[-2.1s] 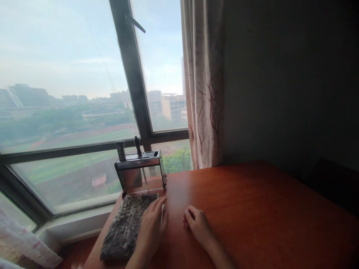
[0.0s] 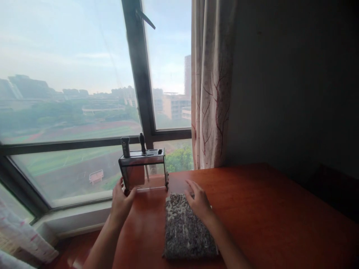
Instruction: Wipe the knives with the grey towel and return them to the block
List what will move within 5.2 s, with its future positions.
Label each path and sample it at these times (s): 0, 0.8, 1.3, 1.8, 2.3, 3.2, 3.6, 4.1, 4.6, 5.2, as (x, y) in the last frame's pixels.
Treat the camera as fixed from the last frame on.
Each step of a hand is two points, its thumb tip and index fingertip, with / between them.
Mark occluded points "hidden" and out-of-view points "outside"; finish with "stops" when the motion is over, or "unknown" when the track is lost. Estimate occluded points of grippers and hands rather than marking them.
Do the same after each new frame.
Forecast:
grey towel: (188, 227) (188, 227) (188, 227) (188, 227) (188, 227) (190, 212) (191, 213) (189, 215) (191, 221) (192, 217)
clear knife block with metal top: (144, 171) (151, 174) (177, 174) (183, 172) (185, 169) stops
cleaver with black handle: (132, 167) (139, 169) (167, 168) (173, 167) stops
left hand: (135, 186)/(123, 177) (135, 175)/(126, 164) (161, 180)/(156, 164) (170, 179)/(163, 163) (169, 200)/(165, 193) (178, 202)/(181, 199) (181, 209)/(180, 199) (176, 205)/(177, 200) (181, 214)/(180, 206) (179, 200)/(182, 200)
right hand: (187, 192)/(185, 181) (165, 176)/(170, 157) (193, 174)/(196, 156) (200, 173)/(203, 156) (209, 200)/(210, 201) (202, 200)/(202, 188) (204, 203)/(200, 190) (208, 196)/(192, 202) (201, 212)/(192, 211) (204, 207)/(194, 206)

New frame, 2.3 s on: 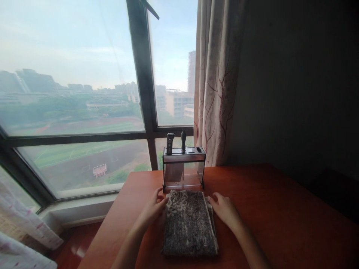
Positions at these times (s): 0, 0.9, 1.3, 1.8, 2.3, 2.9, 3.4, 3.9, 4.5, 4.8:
grey towel: (189, 223) (189, 209) (190, 211) (189, 213) (190, 219) (191, 214) stops
cleaver with black handle: (173, 163) (173, 163) (173, 163) (173, 163) (173, 163) (173, 163) (173, 163) (174, 163) (174, 156) (176, 149)
left hand: (169, 196)/(165, 189) (178, 199)/(181, 196) (180, 205)/(180, 195) (176, 202)/(177, 196) (180, 211)/(180, 202) (179, 197)/(182, 196) (167, 180)/(168, 182) (177, 140)/(173, 140) (176, 132)/(172, 134) (180, 127)/(176, 130)
right hand: (209, 198)/(210, 199) (201, 198)/(203, 186) (204, 201)/(201, 188) (208, 195)/(192, 199) (201, 209)/(191, 208) (204, 205)/(193, 203) stops

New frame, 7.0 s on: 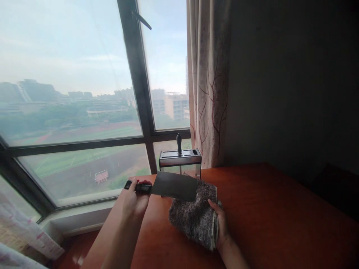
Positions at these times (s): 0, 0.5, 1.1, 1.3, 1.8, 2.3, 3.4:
grey towel: (196, 214) (199, 214) (202, 211) (202, 211) (204, 207) (207, 207) (200, 221)
cleaver with black handle: (168, 186) (178, 193) (182, 193) (181, 192) (173, 187) (184, 191) (201, 204)
left hand: (139, 180)/(138, 181) (150, 191)/(150, 192) (158, 194)/(163, 192) (159, 196)/(164, 200) (149, 193)/(154, 196) (159, 196)/(164, 199) (174, 202)/(175, 207)
right hand: (207, 200)/(197, 196) (208, 200)/(199, 194) (211, 199)/(202, 193) (211, 199)/(202, 193) (214, 199)/(206, 191) (221, 197)/(214, 190) (216, 203)/(203, 202)

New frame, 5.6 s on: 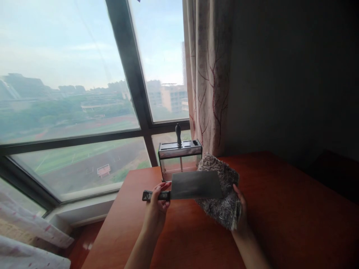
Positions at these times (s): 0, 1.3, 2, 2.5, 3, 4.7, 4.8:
grey towel: (219, 194) (218, 196) (200, 208) (223, 189) (200, 208) hidden (221, 194)
cleaver with black handle: (190, 186) (199, 184) (205, 190) (204, 188) (205, 189) (203, 188) (202, 187)
left hand: (162, 186)/(164, 184) (169, 190)/(177, 193) (176, 193)/(176, 196) (174, 192)/(174, 196) (175, 191)/(176, 196) (175, 190)/(176, 195) (173, 189)/(175, 195)
right hand: (233, 185)/(225, 178) (232, 184)/(221, 177) (215, 193)/(205, 191) (234, 185)/(222, 179) (215, 192)/(207, 189) unknown

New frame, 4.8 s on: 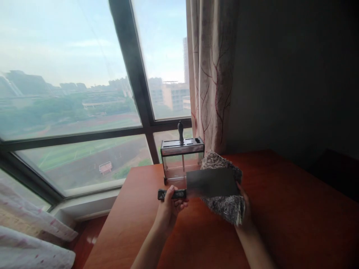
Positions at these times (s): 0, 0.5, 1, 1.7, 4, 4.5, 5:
grey towel: (223, 191) (236, 184) (212, 182) (212, 183) (235, 188) (197, 193) (208, 186)
cleaver with black handle: (204, 184) (199, 184) (188, 183) (186, 185) (197, 183) (167, 197) (179, 193)
left hand: (175, 186)/(177, 191) (169, 185)/(175, 187) (177, 190)/(182, 186) (175, 189)/(182, 188) (177, 190)/(184, 185) stops
right hand: (237, 183)/(226, 179) (247, 181)/(236, 174) (209, 200)/(206, 184) (209, 203)/(203, 183) (228, 193)/(232, 183) (196, 219)/(187, 198) (203, 202)/(200, 183)

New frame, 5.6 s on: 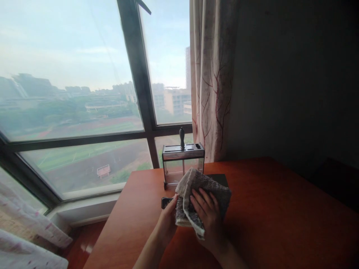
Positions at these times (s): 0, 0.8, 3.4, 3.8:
grey towel: (201, 199) (211, 192) hidden (234, 195)
cleaver with black handle: (167, 203) (189, 196) (199, 189) (193, 193)
left hand: (179, 196)/(189, 191) (183, 201)/(189, 195) (171, 192)/(174, 191) (169, 188)/(172, 189)
right hand: (198, 217)/(191, 197) (205, 206)/(204, 187) unknown

